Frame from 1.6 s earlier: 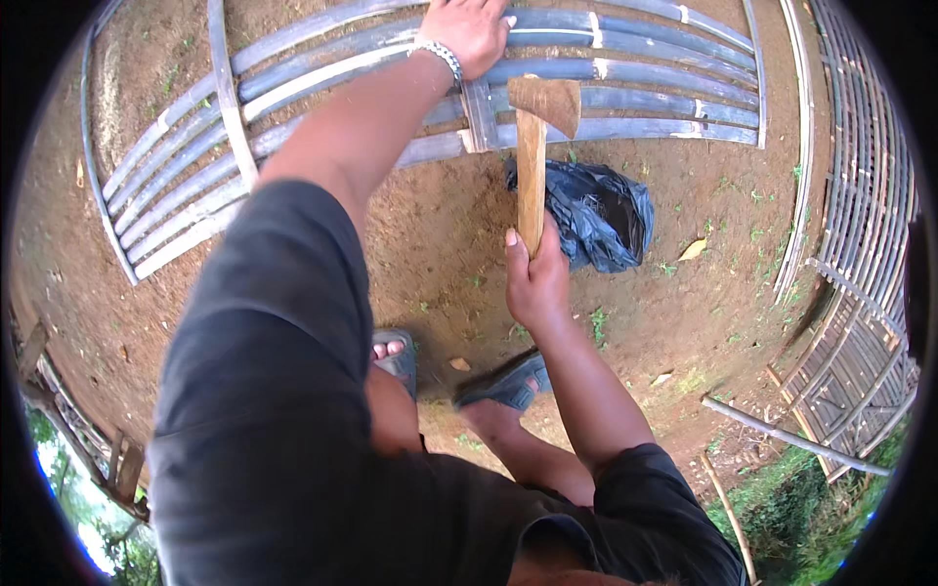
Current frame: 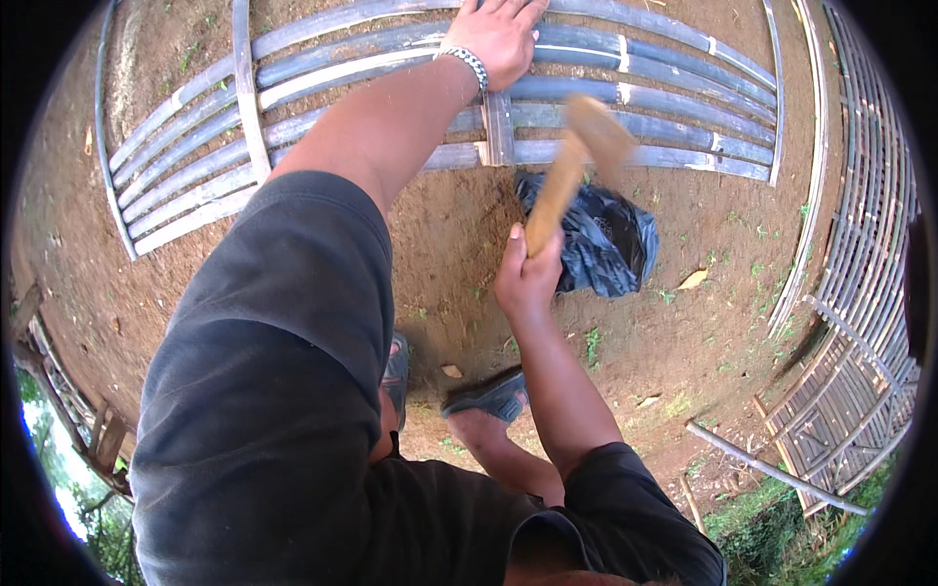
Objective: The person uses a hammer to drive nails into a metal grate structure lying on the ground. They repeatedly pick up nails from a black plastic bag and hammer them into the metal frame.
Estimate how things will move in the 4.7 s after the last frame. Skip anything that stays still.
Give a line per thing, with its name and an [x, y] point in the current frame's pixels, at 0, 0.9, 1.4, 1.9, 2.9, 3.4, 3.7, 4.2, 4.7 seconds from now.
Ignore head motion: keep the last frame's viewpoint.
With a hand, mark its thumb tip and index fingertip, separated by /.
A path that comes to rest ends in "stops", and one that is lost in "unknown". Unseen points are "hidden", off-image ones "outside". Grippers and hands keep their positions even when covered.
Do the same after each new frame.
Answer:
wooden-handled hatchet: [566, 173] [678, 315] [618, 271] [639, 268] [579, 250] [568, 238] [568, 218] [546, 153] [521, 131]
left hand: [527, 29]/outside [605, 117]/[614, 100] [579, 236]/[579, 231] [580, 235]/[583, 232] [492, 77]/[485, 72] [492, 81]/[486, 76] [489, 84]/[486, 79] stops
right hand: [512, 231]/[535, 211] [611, 341]/[630, 324] [567, 323]/[579, 306] [573, 308]/[590, 287] [514, 321]/[529, 299] [504, 308]/[518, 285] [505, 288]/[519, 266] [525, 231]/[543, 207] [518, 210]/[541, 177]

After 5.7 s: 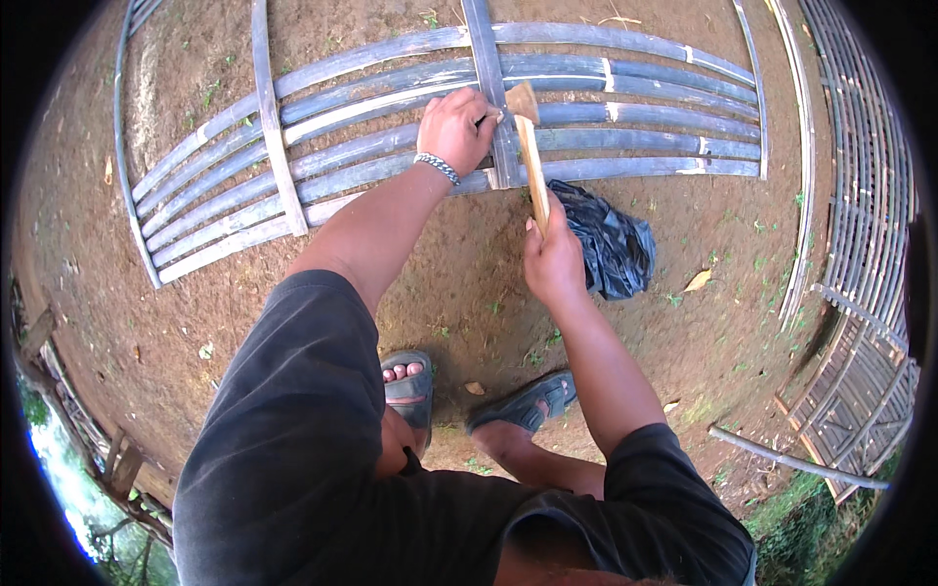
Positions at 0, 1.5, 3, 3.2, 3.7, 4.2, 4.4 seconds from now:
wooden-handled hatchet: [529, 149] [553, 151] [636, 244] [655, 326] [624, 337] [615, 322] [615, 316]
right hand: [531, 222]/[550, 188] [549, 223]/[568, 192] [583, 305]/[596, 285] [603, 367]/[617, 349] [580, 382]/[589, 366] [570, 375]/[581, 358] [570, 372]/[581, 354]

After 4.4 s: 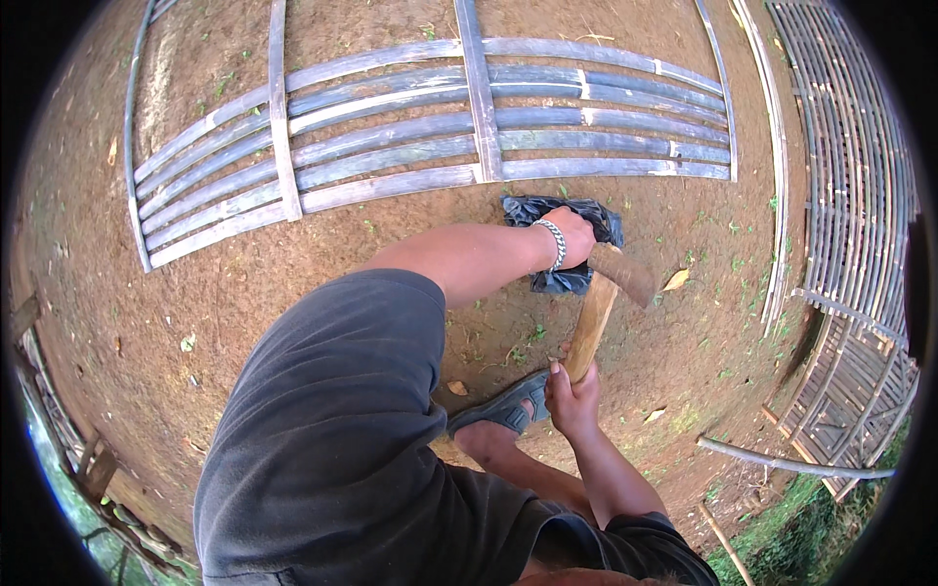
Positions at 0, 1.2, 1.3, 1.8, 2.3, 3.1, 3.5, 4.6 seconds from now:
wooden-handled hatchet: [595, 308] [630, 230] [635, 229] [636, 214] [603, 128] [510, 46] stops
small metal nail: hidden [557, 272] [555, 268] [544, 252] [454, 111] [448, 105] [446, 106] [484, 88]
left hand: [581, 254]/[577, 248] [553, 267]/[558, 245] [553, 267]/[556, 243] [541, 253]/[543, 242] [454, 117]/[451, 112] [443, 112]/[445, 87] [441, 110]/[442, 93] [477, 92]/[475, 90]
right hand: [553, 365]/[564, 348] [555, 280]/[574, 265] [554, 275]/[575, 260] [547, 255]/[571, 237] [544, 194]/[561, 173] [502, 98]/[518, 87] [482, 94]/[520, 79] [491, 101]/[519, 80]

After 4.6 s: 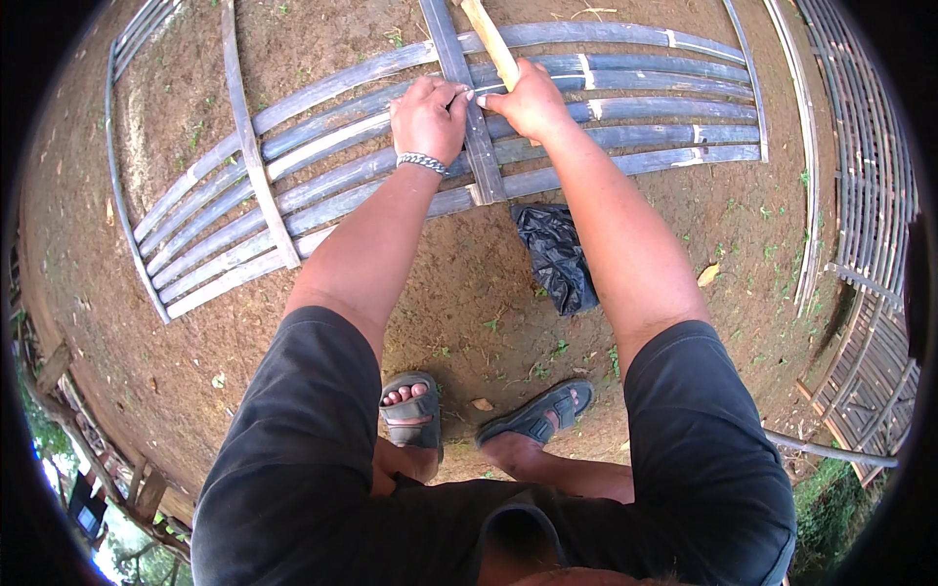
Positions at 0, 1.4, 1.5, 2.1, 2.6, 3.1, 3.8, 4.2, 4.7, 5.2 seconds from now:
wooden-handled hatchet: [491, 37] [517, 118] [498, 123] [499, 122] [560, 139] [519, 145] [506, 124] [520, 121] [544, 127] [743, 295]
left hand: [465, 96]/[462, 93] [467, 97]/[460, 95] [467, 97]/[459, 95] [466, 99]/[461, 98] [440, 47]/[437, 42] [468, 21]/outside unknown
right hand: [484, 102]/[513, 72] [521, 188]/[534, 150] [519, 189]/[531, 154] [520, 194]/[532, 158] [550, 225]/[568, 192] [530, 220]/[546, 180] [524, 198]/[538, 157] [521, 191]/[540, 157] [528, 196]/[545, 180] [668, 321]/[689, 299]

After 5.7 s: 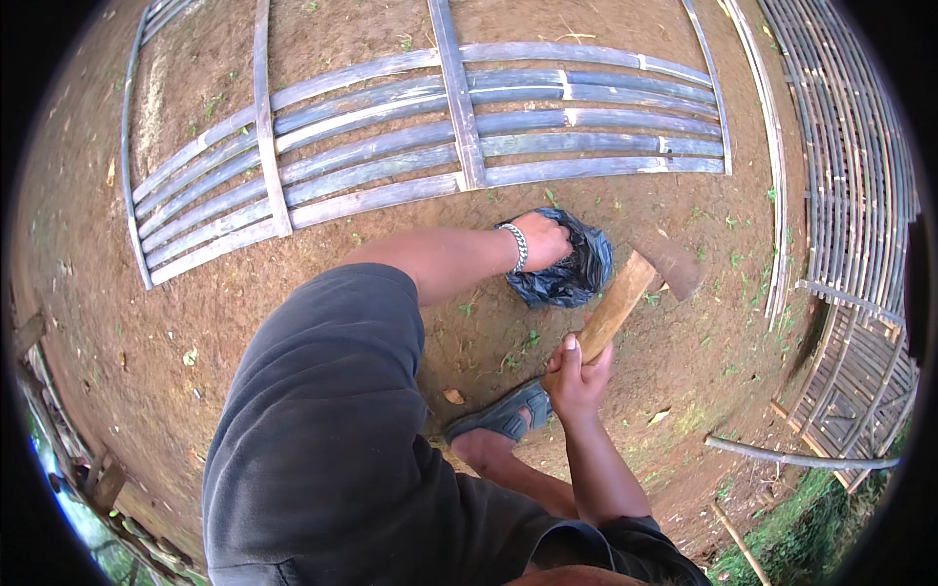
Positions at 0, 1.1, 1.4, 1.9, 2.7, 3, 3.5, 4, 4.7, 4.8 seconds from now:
wooden-handled hatchet: [623, 293] [643, 232] [626, 226] [619, 208] [559, 212] [567, 137] [550, 175] [508, 108] [499, 85] [500, 87]
small metal nail: hidden [560, 274] [543, 268] [537, 250] [502, 99] [501, 101] [452, 81] stops
left hand: [553, 253]/[555, 253] [552, 283]/[549, 279] [534, 275]/[538, 273] [535, 255]/[542, 259] [497, 104]/[495, 102] [496, 103]/[493, 102] [451, 82]/[449, 81] [453, 86]/[452, 86] stops
right hand: [570, 338]/[586, 318] [571, 279]/[599, 257] [550, 274]/[578, 249] [541, 255]/[571, 232] [507, 278]/[529, 252] [529, 212]/[542, 194] [515, 249]/[526, 231] [526, 173]/[536, 146] [522, 141]/[528, 113] [525, 139]/[530, 110]

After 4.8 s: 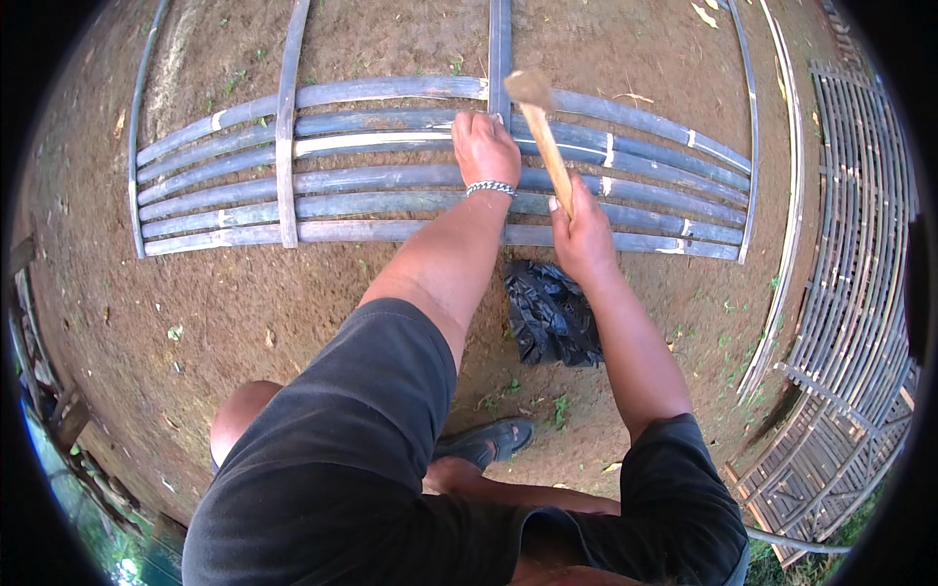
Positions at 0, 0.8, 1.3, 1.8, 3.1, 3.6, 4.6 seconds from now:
wooden-handled hatchet: [544, 139] [564, 138] [546, 158] [527, 148] [556, 128] [550, 130] [543, 131]
left hand: [496, 124]/[494, 123] [495, 122]/[492, 118] [495, 139]/[456, 86] unknown
right hand: [556, 202]/[568, 171] [569, 207]/[581, 176] [551, 224]/[565, 191] [550, 207]/[561, 176] [521, 184]/[558, 160] [494, 187]/[546, 167] [495, 188]/[542, 168]

